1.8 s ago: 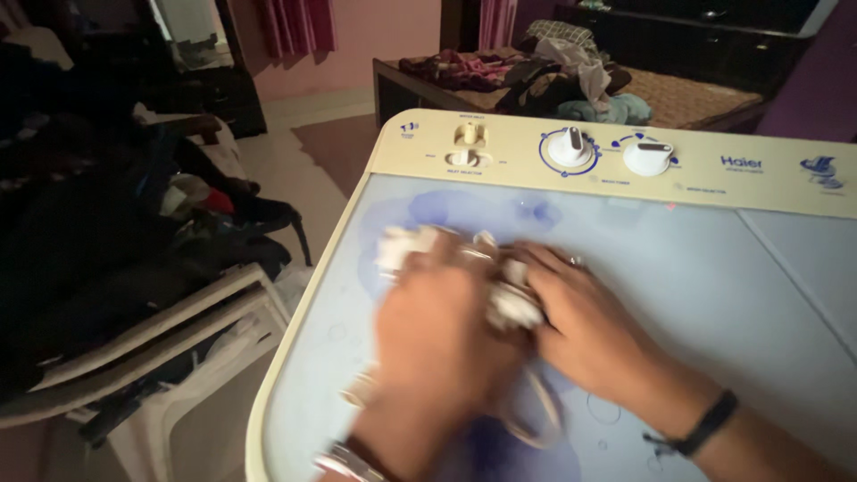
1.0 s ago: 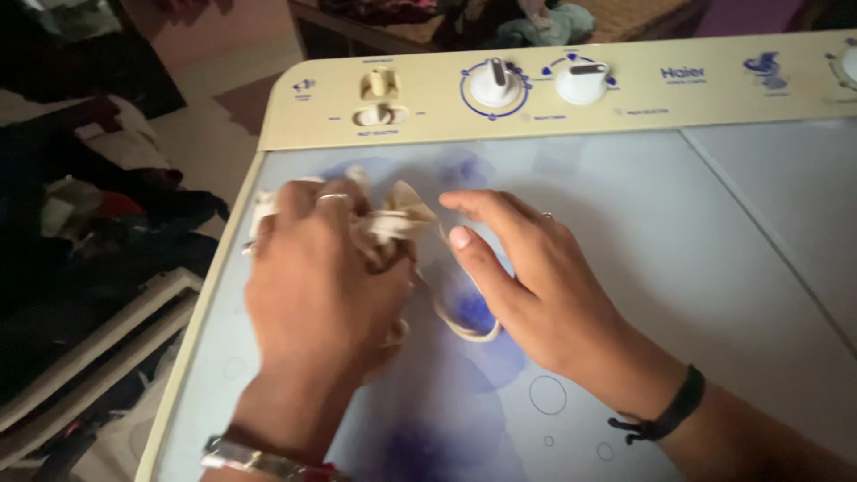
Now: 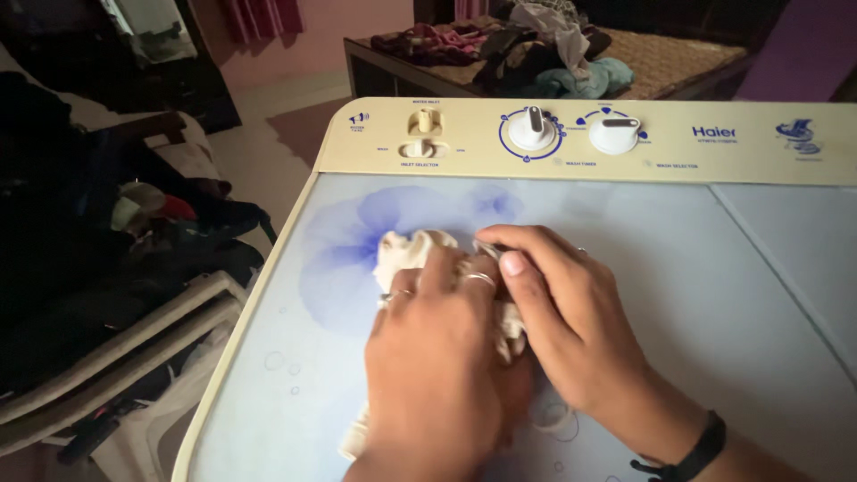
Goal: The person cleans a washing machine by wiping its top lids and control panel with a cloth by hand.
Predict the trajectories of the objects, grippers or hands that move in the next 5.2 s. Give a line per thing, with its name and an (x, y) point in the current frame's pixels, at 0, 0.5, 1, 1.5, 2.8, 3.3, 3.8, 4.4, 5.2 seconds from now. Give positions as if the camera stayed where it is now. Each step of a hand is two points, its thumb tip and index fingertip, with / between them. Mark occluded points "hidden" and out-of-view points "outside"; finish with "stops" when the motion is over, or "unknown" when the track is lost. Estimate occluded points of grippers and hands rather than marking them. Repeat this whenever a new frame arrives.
cream cleaning cloth: (442, 288) (428, 282) (386, 291) (848, 328) outside (856, 254) outside outside outside
left hand: (508, 362)/(486, 289) (477, 347)/(454, 276) (452, 319)/(428, 278) outside/(786, 351) outside outside outside outside outside
right hand: (507, 255)/(486, 239) (511, 252)/(485, 238) (516, 252)/(491, 236) (799, 367)/(814, 278) outside (855, 295)/(852, 237) outside outside outside

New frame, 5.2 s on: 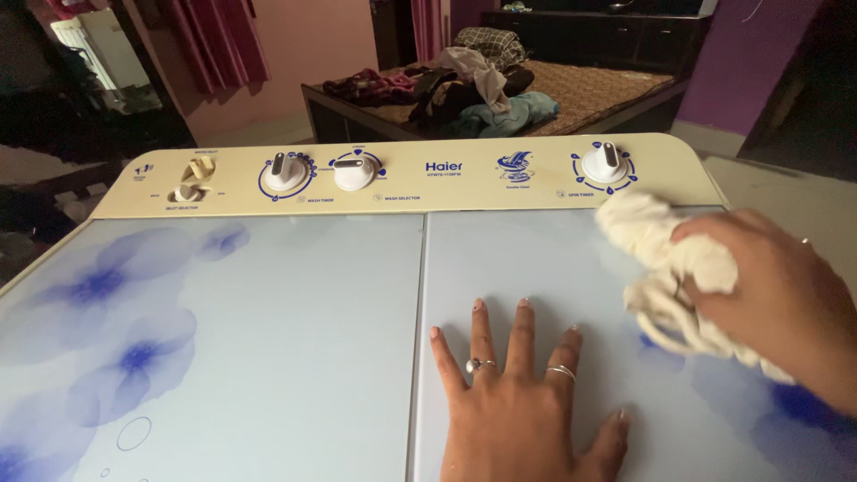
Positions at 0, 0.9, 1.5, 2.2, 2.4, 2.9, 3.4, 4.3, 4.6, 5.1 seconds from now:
cream cleaning cloth: (676, 268) (624, 214) (353, 317) (334, 320) (338, 326) (266, 330) (216, 328) (305, 363) (47, 366) (181, 418)
left hand: (626, 414)/(570, 321) (625, 446)/(563, 331) (383, 375)/(346, 262) (346, 377)/(331, 290) (346, 400)/(335, 316) (300, 386)/(263, 294) (238, 381)/(201, 301) (285, 452)/(298, 353) (90, 389)/(23, 336) (212, 451)/(197, 396)
right hand: (672, 290)/(666, 236) (610, 216)/(617, 179) (415, 293)/(396, 280) (441, 311)/(433, 301) (443, 310)/(434, 303) (435, 299)/(430, 297) (352, 401)/(343, 367) (376, 361)/(375, 334) (385, 359)/(389, 335) (381, 392)/(351, 358)

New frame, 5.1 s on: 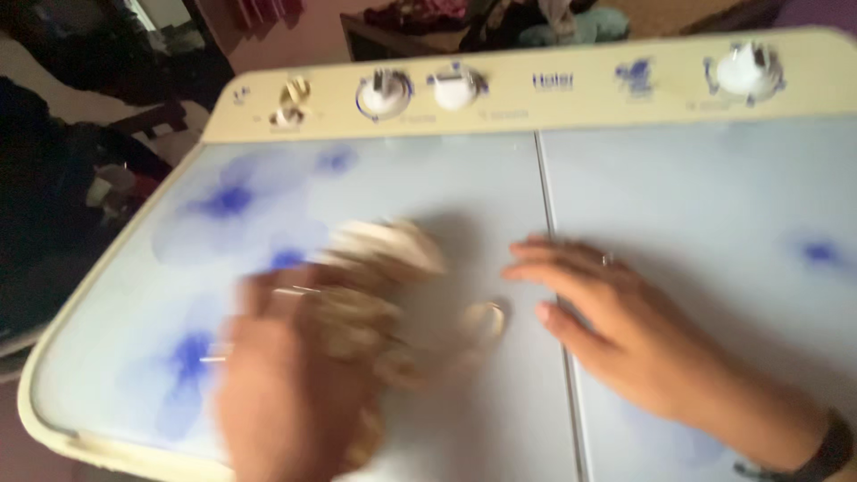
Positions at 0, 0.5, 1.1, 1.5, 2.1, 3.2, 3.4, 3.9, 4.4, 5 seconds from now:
cream cleaning cloth: (362, 308) (522, 310) (459, 317) (575, 302) (533, 306) (378, 302) (216, 289) (254, 279) (251, 278) (249, 258)
left hand: (385, 341)/(377, 290) (521, 394)/(508, 287) (490, 361)/(490, 326) (567, 387)/(555, 288) (493, 370)/(501, 290) (353, 379)/(350, 288) (245, 340)/(237, 284) (254, 334)/(259, 284) (270, 332)/(274, 282) (279, 321)/(258, 250)
right hand: (543, 311)/(512, 276) (653, 320)/(597, 251) (632, 305)/(599, 271) (645, 306)/(609, 262) (642, 314)/(630, 281) (384, 297)/(390, 240) (385, 279)/(394, 235) (380, 293)/(391, 257) (390, 293)/(398, 263) (397, 300)/(400, 271)

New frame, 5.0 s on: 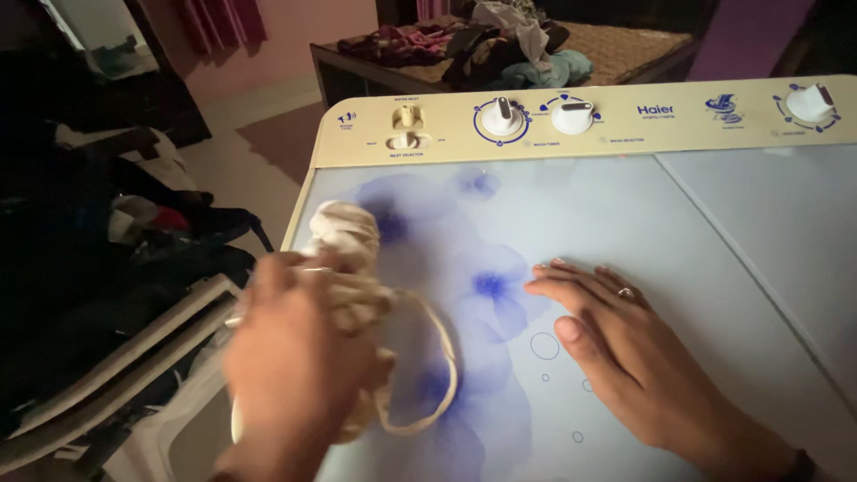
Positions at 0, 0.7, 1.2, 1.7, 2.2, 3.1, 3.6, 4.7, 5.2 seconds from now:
cream cleaning cloth: (345, 295) (543, 300) (502, 323) (531, 324) (542, 298) (447, 263) (435, 252) (523, 328) (519, 364)
left hand: (393, 362)/(352, 285) (442, 342)/(448, 283) (437, 274)/(462, 220) (474, 217)/(489, 176) (492, 325)/(519, 297) (430, 270)/(484, 256) (501, 228)/(519, 266) (553, 303)/(606, 330) (515, 295)/(564, 325)
right hand: (566, 324)/(537, 293) (617, 301)/(606, 284) (545, 376)/(597, 357) (552, 432)/(630, 406) (538, 334)/(572, 327) (444, 238)/(481, 260) (394, 228)/(448, 234) (492, 307)/(548, 354) (492, 343)/(549, 391)

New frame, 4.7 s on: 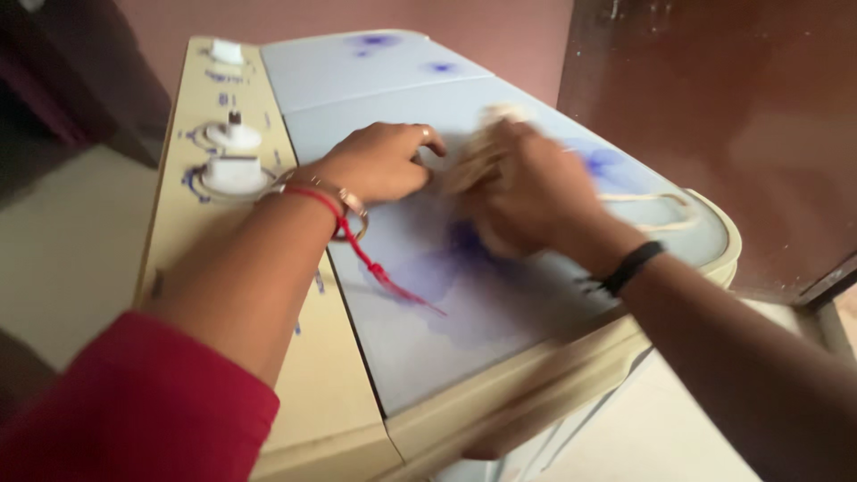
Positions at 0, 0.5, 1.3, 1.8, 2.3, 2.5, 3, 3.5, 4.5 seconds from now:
cream cleaning cloth: (489, 161) (522, 150) (466, 214) (453, 160) (551, 158) (431, 124) (596, 190) (477, 236) (503, 114)
left hand: (430, 183)/(442, 157) (476, 151)/(455, 167) (506, 120)/(504, 136) (417, 177)/(425, 162) (423, 177)/(424, 158) (424, 136)/(402, 108) (432, 151)/(419, 150) (390, 94)/(386, 127) (275, 175)/(271, 171)
right hand: (465, 197)/(504, 144) (507, 177)/(538, 127) (462, 248)/(449, 175) (440, 209)/(441, 153) (530, 188)/(551, 145) (422, 168)/(421, 120) (576, 225)/(585, 174) (506, 302)/(480, 220) (486, 135)/(495, 110)

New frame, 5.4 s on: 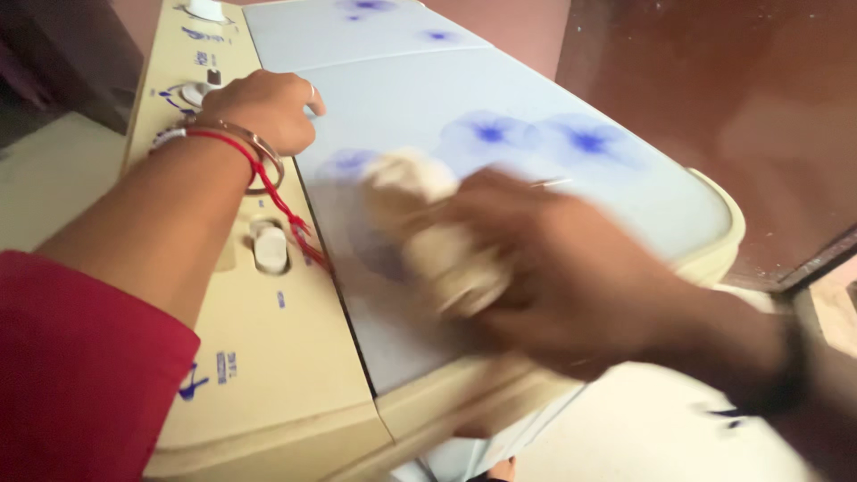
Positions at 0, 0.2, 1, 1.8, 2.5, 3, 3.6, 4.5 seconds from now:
cream cleaning cloth: (435, 241) (700, 223) (552, 227) (381, 318) (477, 78) (375, 190) (445, 244) (533, 199)
left hand: (284, 130)/(319, 114) (343, 145)/(359, 122) (457, 188)/(478, 156) (463, 174)/(481, 164) (455, 151)/(439, 143) (451, 70)/(432, 69) (500, 104)/(480, 110) (483, 137)/(433, 167)
right hand: (489, 314)/(445, 235) (644, 224)/(672, 137) (546, 290)/(554, 220) (436, 412)/(375, 293) (448, 68)/(460, 73) (383, 210)/(345, 177) (458, 300)/(427, 223) (541, 259)/(540, 195)

